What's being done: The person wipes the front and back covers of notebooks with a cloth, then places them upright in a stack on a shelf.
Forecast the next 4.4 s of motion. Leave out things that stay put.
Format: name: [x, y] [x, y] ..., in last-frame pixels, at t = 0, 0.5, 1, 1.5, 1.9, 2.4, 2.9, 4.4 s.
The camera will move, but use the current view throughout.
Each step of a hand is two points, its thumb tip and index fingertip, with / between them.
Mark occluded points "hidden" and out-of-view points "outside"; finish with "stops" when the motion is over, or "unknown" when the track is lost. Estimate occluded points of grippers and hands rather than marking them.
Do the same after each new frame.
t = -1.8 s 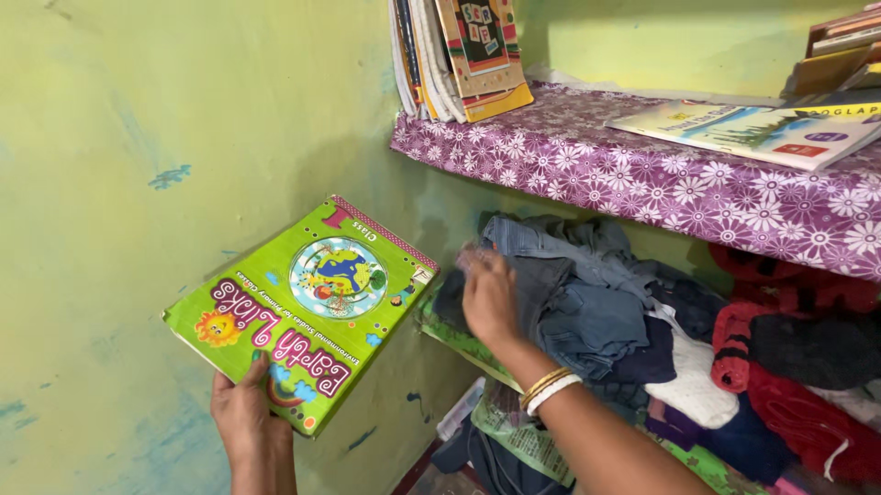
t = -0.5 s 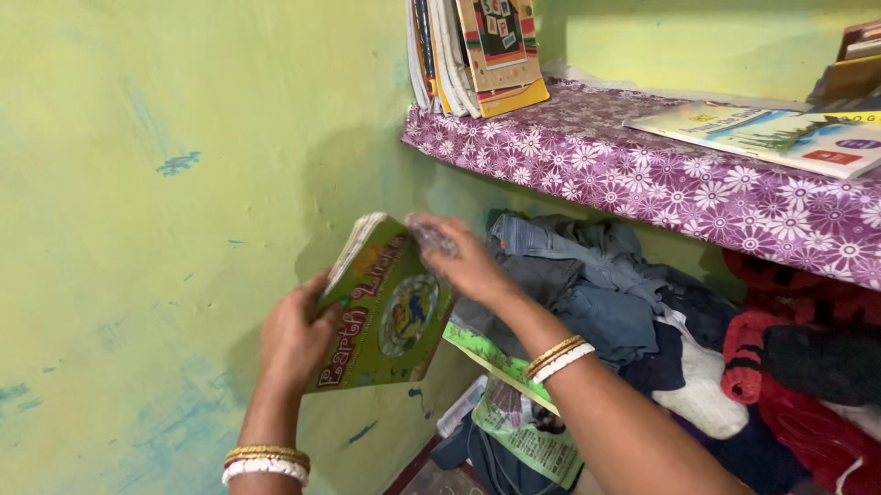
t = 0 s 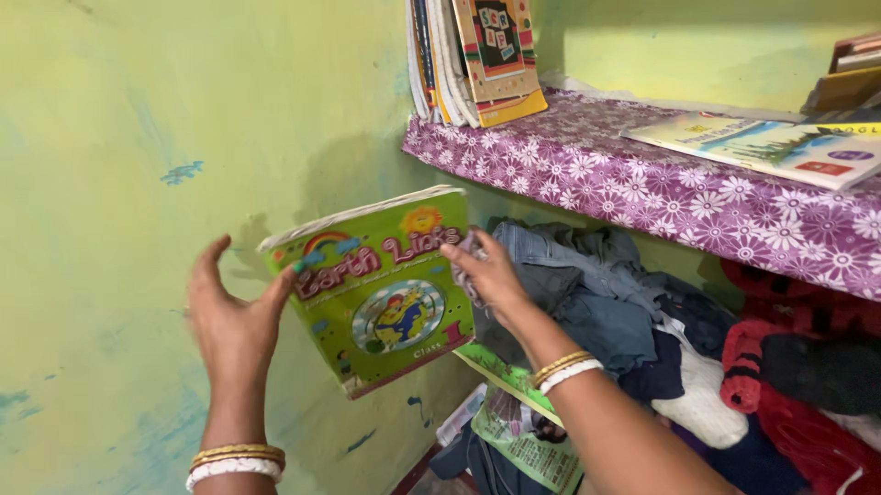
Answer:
green Earth Links textbook: [381, 292] [370, 348] [379, 342] [346, 350] [367, 338] [362, 340] [374, 329] [380, 311]
small purple checked cloth: [468, 261] [465, 205] [500, 211] [451, 258] [436, 253] [370, 210] [456, 208] [444, 245]
left hand: [287, 275]/[231, 250] [337, 315]/[334, 292] [337, 305]/[329, 280] [295, 313]/[290, 294] [303, 307]/[203, 258] [306, 329]/[300, 299] [299, 335]/[296, 319] [317, 293]/[314, 275]
right hand: [441, 251]/[449, 248] [452, 217]/[478, 169] [495, 233]/[494, 186] [444, 244]/[441, 235] [401, 271]/[402, 254] [373, 249]/[372, 191] [462, 239]/[459, 197] [453, 265]/[427, 231]

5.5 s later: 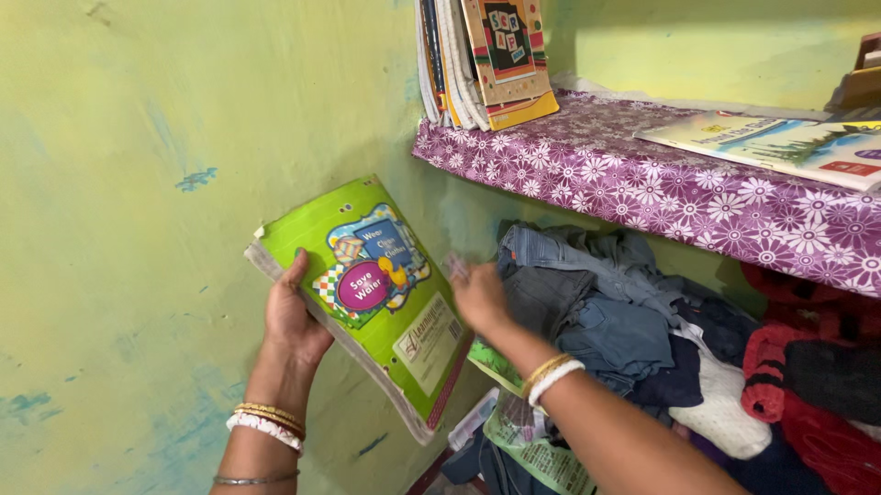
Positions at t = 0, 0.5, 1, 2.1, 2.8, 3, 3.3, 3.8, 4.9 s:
green Earth Links textbook: [372, 300] [386, 334] [391, 342] [371, 304] [356, 316] [372, 305] [371, 323] [378, 321] [391, 352]
small purple checked cloth: [456, 267] [465, 213] [459, 219] [384, 305] [509, 271] [354, 352] [463, 270] [461, 269] [429, 209]
left hand: [303, 252]/[327, 239] [309, 264]/[340, 254] [313, 269]/[342, 259] [352, 339]/[347, 319] [337, 335]/[333, 321] [345, 330]/[341, 311] [355, 349]/[344, 328] [343, 351]/[338, 329] [349, 329]/[347, 314]
right hand: [450, 271]/[452, 270] [469, 213]/[461, 184] [460, 235]/[458, 204] [406, 335]/[383, 314] [509, 300]/[514, 256] [377, 382]/[363, 349] [466, 290]/[449, 266] [436, 287]/[435, 290] [439, 259]/[418, 210]

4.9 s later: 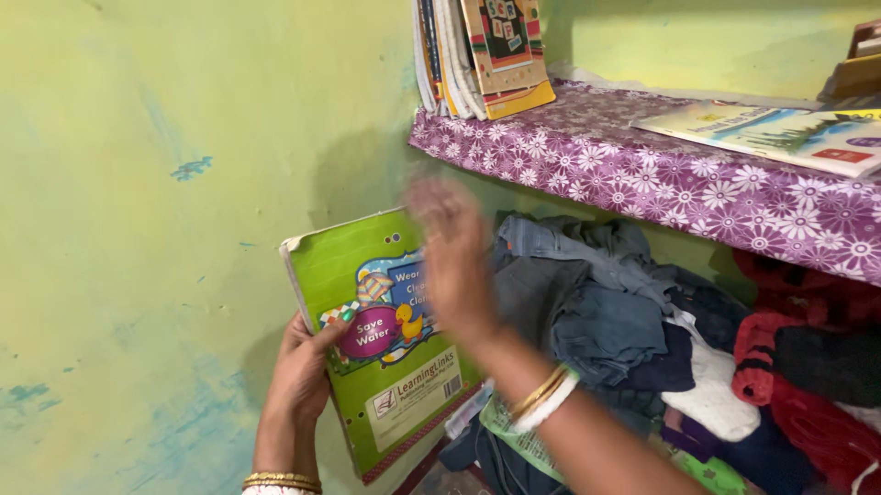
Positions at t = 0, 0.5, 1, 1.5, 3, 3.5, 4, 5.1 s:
green Earth Links textbook: [390, 341] [365, 323] [366, 318] [405, 320] [383, 289] [361, 267] [355, 268] [418, 309]
small purple checked cloth: [427, 198] [435, 198] [450, 219] [404, 259] [350, 298] [332, 360] [375, 310] [342, 221]
left hand: [347, 319]/[345, 303] [315, 308]/[310, 288] [302, 317]/[299, 295] [342, 326]/[341, 305] [313, 320]/[307, 303] [297, 305]/[286, 290] [299, 293]/[286, 279] [376, 310]/[355, 271]
right hand: [436, 248]/[416, 198] [445, 257]/[436, 206] [418, 245]/[417, 229] [392, 291]/[395, 249] [382, 328]/[352, 323] [383, 368]/[348, 356] [405, 341]/[368, 290] [388, 271]/[349, 214]

